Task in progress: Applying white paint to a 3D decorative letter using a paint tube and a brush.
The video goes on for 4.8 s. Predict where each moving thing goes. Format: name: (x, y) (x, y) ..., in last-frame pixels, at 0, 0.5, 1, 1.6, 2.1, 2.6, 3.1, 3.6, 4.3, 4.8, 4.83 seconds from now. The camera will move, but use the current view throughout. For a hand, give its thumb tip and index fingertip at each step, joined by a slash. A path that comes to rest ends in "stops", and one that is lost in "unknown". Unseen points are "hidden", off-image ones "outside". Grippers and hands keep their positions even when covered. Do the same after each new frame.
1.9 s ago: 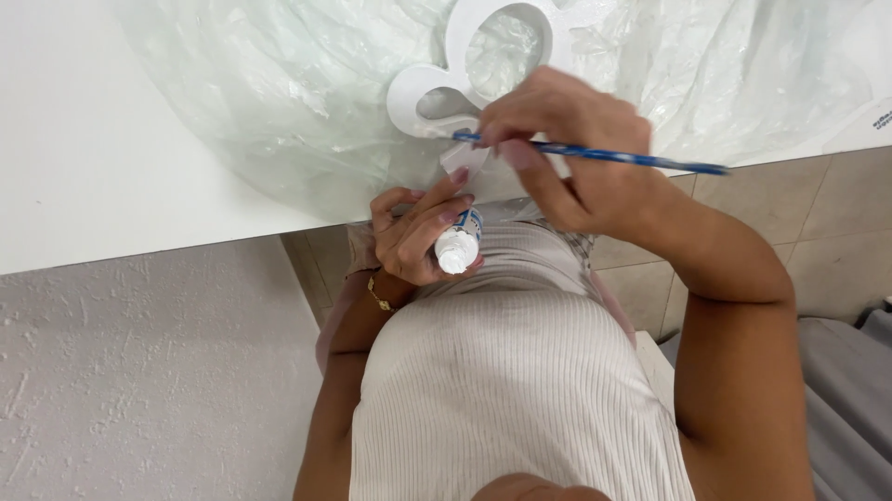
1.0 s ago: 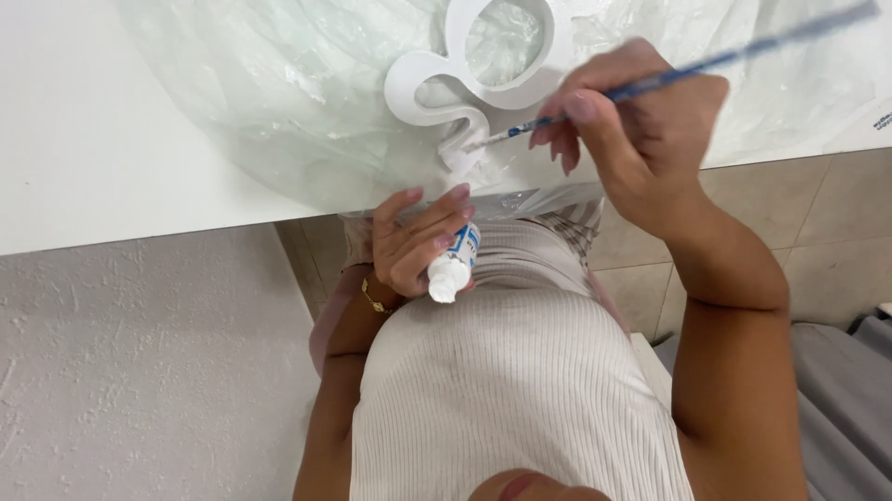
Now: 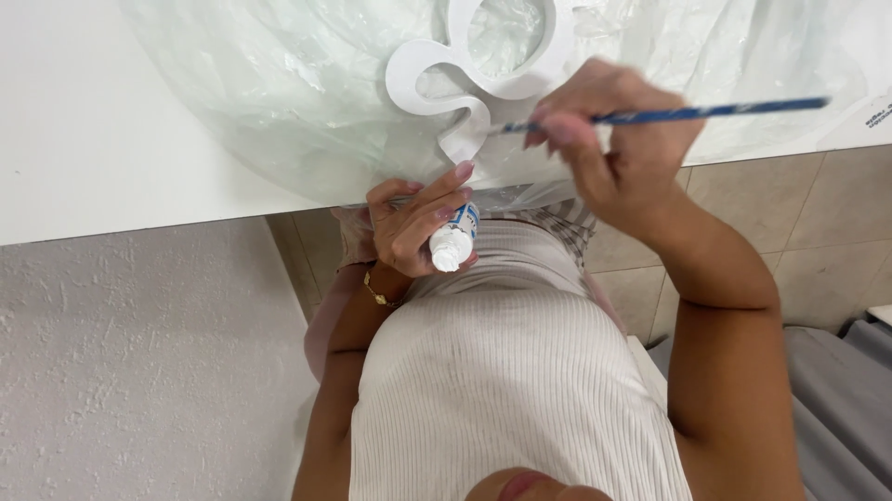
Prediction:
blue paintbrush: (648, 117) (679, 111) (694, 94) (638, 51) (631, 79) (625, 91) (666, 99) (681, 86) (636, 82) (692, 56) (699, 60)
white paint bottle with blue label: (454, 235) (454, 236) (455, 234) (455, 236) (456, 239) (457, 238) (407, 246) (419, 236) stops
left hand: (471, 258)/(447, 220) (474, 256)/(450, 215) (475, 253)/(456, 209) (476, 254)/(456, 208) (473, 257)/(456, 212) (477, 258)/(459, 210) (420, 265)/(402, 223) (441, 253)/(415, 212) stops
right hand: (557, 108)/(548, 117) (583, 99)/(572, 105) (594, 95)/(571, 105) (589, 56)/(571, 76) (556, 110)/(534, 116) (548, 117)/(528, 119) (586, 117)/(554, 116) (599, 98)/(573, 105) (556, 91)/(543, 94) (564, 106)/(689, 9) (576, 99)/(697, 11)

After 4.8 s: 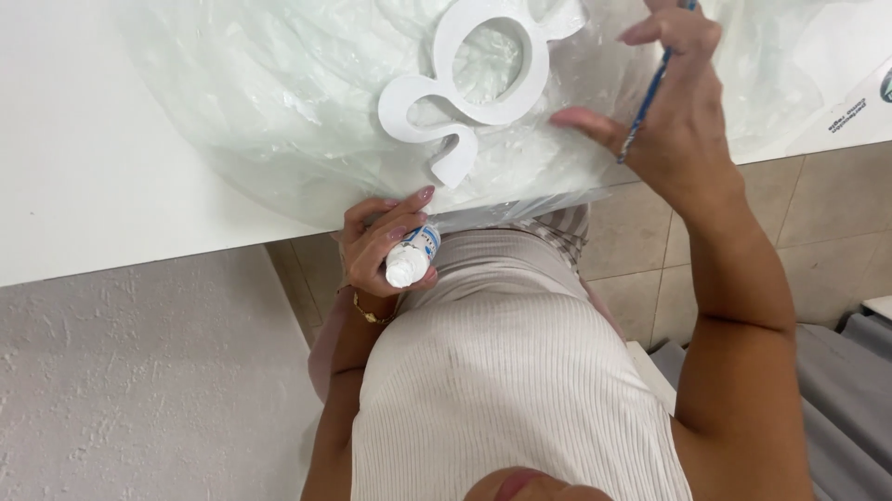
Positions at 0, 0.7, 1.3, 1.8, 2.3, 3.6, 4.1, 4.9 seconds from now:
blue paintbrush: (658, 75) (628, 68) outside outside hidden (588, 34) (612, 196) (709, 59)
white paint bottle with blue label: (413, 255) (407, 255) (418, 244) (412, 236) (363, 196) (394, 182) (392, 165) (323, 120)
white 3D letter g: (449, 89) (465, 90) (425, 57) outside (188, 76) stops
left hand: (434, 269)/(407, 231) (430, 271)/(401, 232) (437, 261)/(412, 229) (432, 259)/(397, 226) (390, 218)/(335, 170) (406, 187)/(361, 166) (413, 160)/(380, 147) (343, 102)/(290, 85)
right hand: (549, 115)/(651, 32) (481, 112)/(579, 57) (491, 62)/outside (250, 15)/outside outside (542, 25)/outside (606, 203)/(552, 183) (775, 24)/(703, 57)

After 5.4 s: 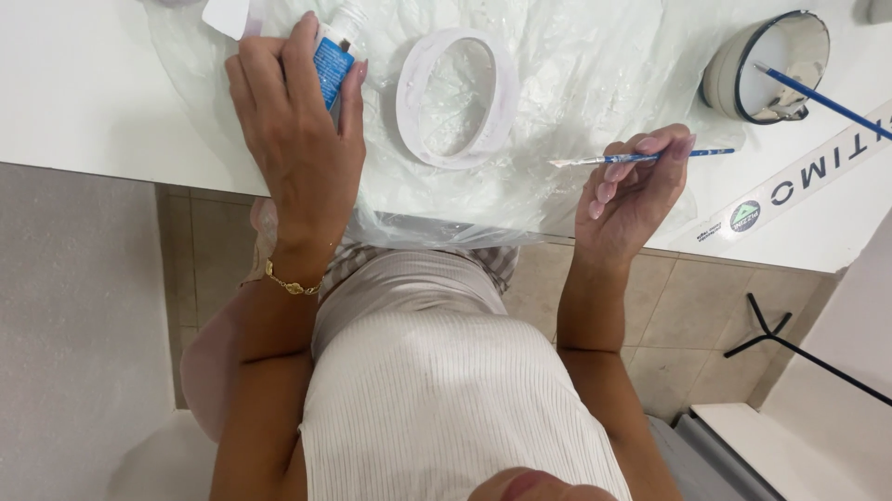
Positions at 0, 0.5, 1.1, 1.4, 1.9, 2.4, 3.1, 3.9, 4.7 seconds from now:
blue paintbrush: (644, 157) (609, 97) (688, 165) (661, 183) (604, 236) (557, 245) (643, 255) outside (578, 242)
white paint bottle with blue label: (328, 65) (347, 77) stops
pinkish-white 3D letter O: (457, 99) (464, 102) (476, 116) (487, 131) (489, 136) (491, 143) (486, 139) (488, 132) (509, 140)
left hand: (355, 50)/(313, 20) (450, 160)/(389, 111) (450, 171)/(410, 135) (442, 163)/(422, 129) (440, 171)/(422, 147) (445, 185)/(423, 158) (446, 188)/(423, 160) (448, 187)/(421, 157) (457, 183)/(442, 159)
right hand: (685, 144)/(642, 152) (618, 123)/(598, 80) (720, 192)/(692, 177) (699, 190)/(664, 182) (583, 224)/(565, 213) (537, 219)/(521, 211) (623, 240)/(602, 222) (884, 163)/outside (573, 225)/(551, 217)

